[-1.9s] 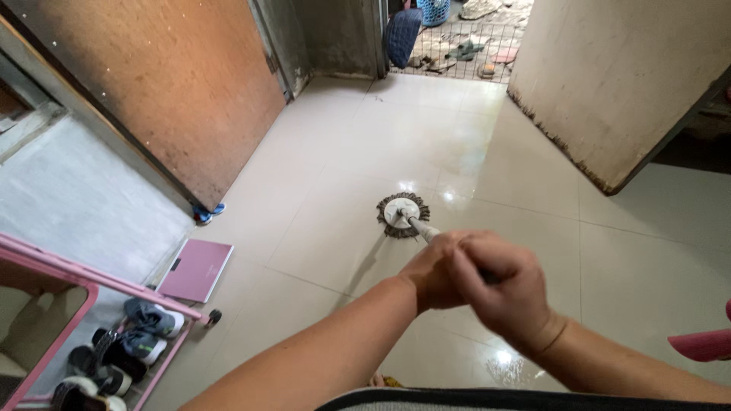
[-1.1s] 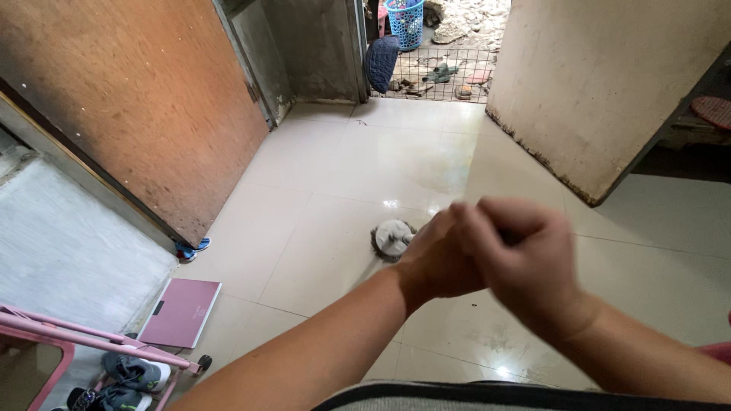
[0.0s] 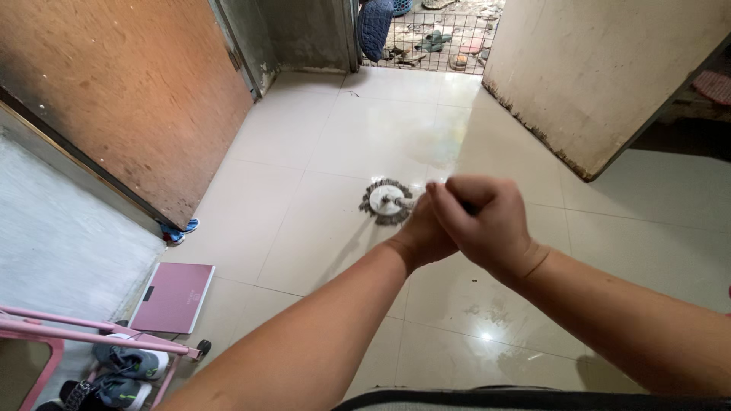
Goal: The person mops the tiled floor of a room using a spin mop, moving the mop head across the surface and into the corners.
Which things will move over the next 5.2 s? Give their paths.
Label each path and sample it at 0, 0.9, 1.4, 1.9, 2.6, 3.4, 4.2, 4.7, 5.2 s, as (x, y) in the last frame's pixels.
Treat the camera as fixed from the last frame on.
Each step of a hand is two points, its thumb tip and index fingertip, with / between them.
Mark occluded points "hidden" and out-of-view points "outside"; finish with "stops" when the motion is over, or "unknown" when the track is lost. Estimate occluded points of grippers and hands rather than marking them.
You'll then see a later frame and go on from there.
spin mop with round white head: (393, 202) (456, 198) (450, 220) (429, 233) (377, 226) (342, 261) (279, 264) (239, 280) (296, 193)
left hand: (479, 216)/(471, 216) (521, 246)/(516, 237) (575, 217)/(558, 208) (548, 224)/(525, 221) (503, 199)/(486, 202) (481, 221)/(465, 229) (410, 219)/(398, 220) (388, 220)/(382, 213) (405, 149)/(401, 156)
right hand: (431, 185)/(456, 218) (477, 237)/(484, 248) (569, 187)/(557, 222) (535, 192)/(549, 235) (479, 178)/(492, 218) (461, 228)/(461, 264) (375, 204)/(389, 242) (353, 203)/(374, 252) (363, 142)/(389, 169)

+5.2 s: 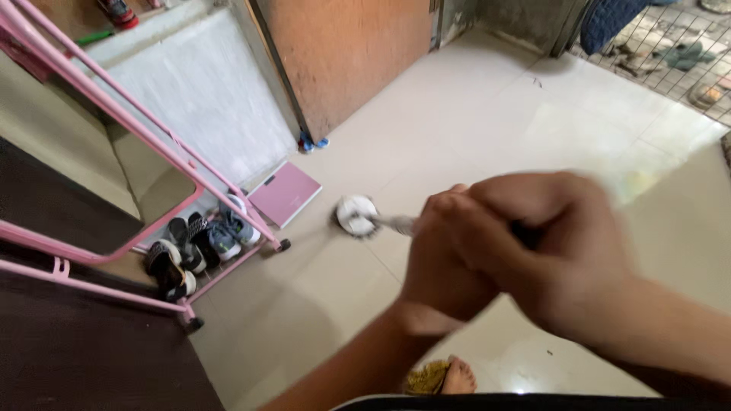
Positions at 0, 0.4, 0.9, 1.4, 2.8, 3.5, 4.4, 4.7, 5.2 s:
spin mop with round white head: (368, 218) (403, 188) (310, 123) (291, 94) (312, 21) (341, 31) (407, 37) (414, 35) (434, 18)
left hand: (515, 232)/(507, 235) (517, 188)/(501, 182) (409, 148)/(402, 133) (388, 129)/(381, 121) (377, 56)/(377, 50) (396, 65)/(400, 67) (464, 74)/(460, 76) (482, 74)/(485, 71) (503, 50)/(509, 49)
right hand: (460, 212)/(474, 254) (456, 169)/(482, 204) (346, 101)/(361, 131) (332, 86)/(337, 118) (328, 13)/(336, 30) (358, 22)/(359, 44) (426, 15)/(427, 45) (442, 15)/(446, 48) outside/(466, 9)

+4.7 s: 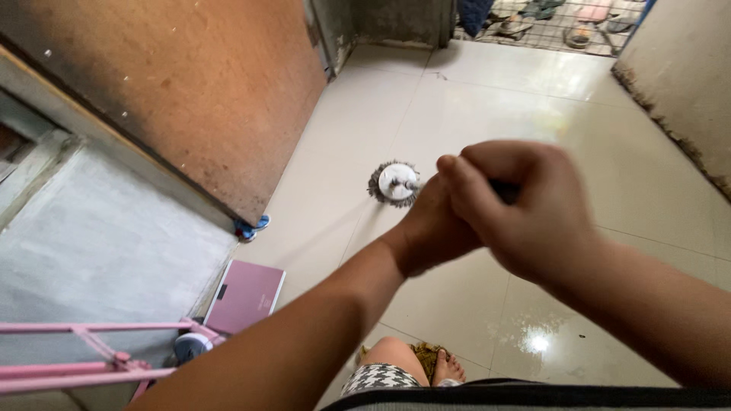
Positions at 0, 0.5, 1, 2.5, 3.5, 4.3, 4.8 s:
spin mop with round white head: (399, 183) (419, 151) (409, 125) (475, 122) (555, 89) (711, 97) outside
left hand: (524, 213)/(518, 199) (544, 175)/(540, 161) (557, 173)/(557, 157) (554, 178)/(554, 167) (656, 141)/(650, 135) outside outside
right hand: (447, 164)/(472, 210) (477, 88)/(481, 146) (506, 56)/(505, 126) (517, 98)/(521, 141) (610, 58)/(593, 97) outside outside

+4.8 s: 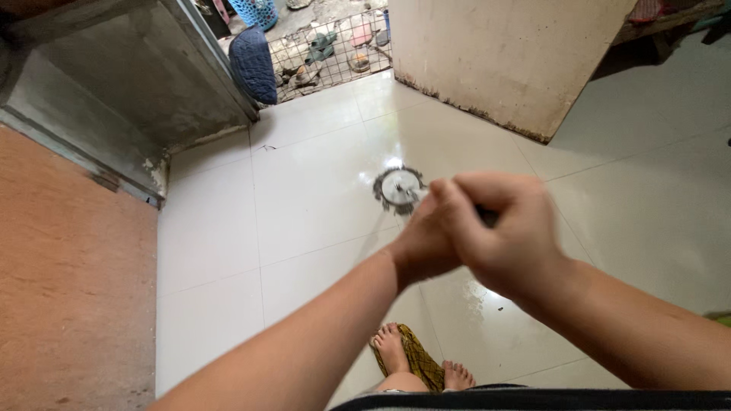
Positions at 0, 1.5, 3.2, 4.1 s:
spin mop with round white head: (404, 190) (399, 54) outside outside
left hand: (496, 222)/(488, 228) (497, 70)/(489, 70) (423, 28)/(425, 31) (413, 16)/(412, 5)
right hand: (446, 190)/(450, 223) outside/(472, 20) outside outside

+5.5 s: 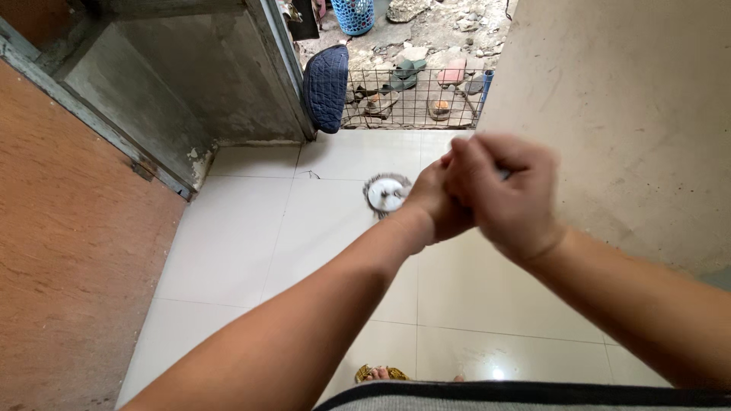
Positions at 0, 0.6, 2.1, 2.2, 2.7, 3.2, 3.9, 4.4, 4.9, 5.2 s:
spin mop with round white head: (389, 195) (376, 228) (375, 219) (379, 238) (367, 216) (372, 244) (377, 264) (364, 260) (343, 254) (329, 245)
left hand: (459, 149)/(491, 152) (483, 244)/(484, 234) (425, 245)/(432, 267) (437, 273)/(450, 296) (406, 238)/(408, 259) (429, 283)/(431, 302) (439, 312)/(468, 338) (410, 285)/(434, 301) (399, 266)/(430, 283) (378, 263)/(405, 278)
right hand: (461, 144)/(459, 180) (424, 217)/(427, 251) (412, 245)/(408, 276) (420, 267)/(423, 307) (391, 248)/(387, 276) (429, 304)/(427, 342) (446, 341)/(451, 384) (418, 313)/(427, 352) (407, 291)/(409, 327) (383, 286)/(386, 321)

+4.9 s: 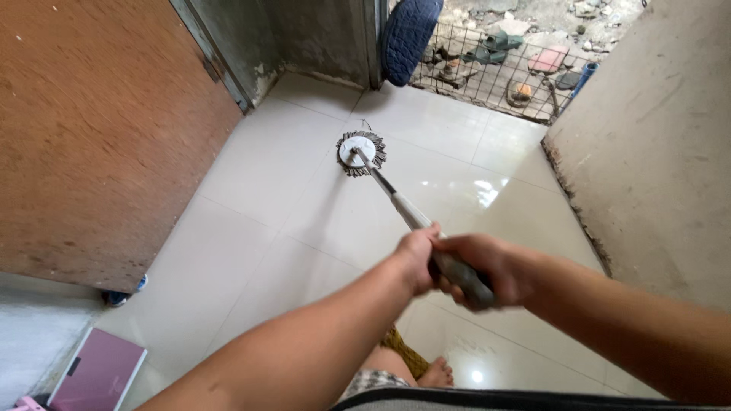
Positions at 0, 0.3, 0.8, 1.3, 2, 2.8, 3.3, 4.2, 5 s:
spin mop with round white head: (388, 190) (377, 177) (348, 140) (354, 156) (395, 172) (323, 140) (314, 96) (331, 64) (305, 47)
left hand: (436, 221)/(461, 247) (417, 211)/(438, 235) (388, 170)/(414, 193) (413, 202)/(428, 225) (434, 172)/(418, 185) (371, 156)/(359, 155) (349, 115)/(344, 113) (348, 73)/(350, 96) (324, 52)/(325, 78)
right hand: (443, 241)/(434, 274) (420, 229)/(413, 261) (381, 177)/(377, 199) (413, 214)/(407, 246) (471, 186)/(463, 189) (369, 143)/(375, 155) (337, 104)/(342, 121) (364, 66)/(368, 93) (343, 51)/(348, 75)

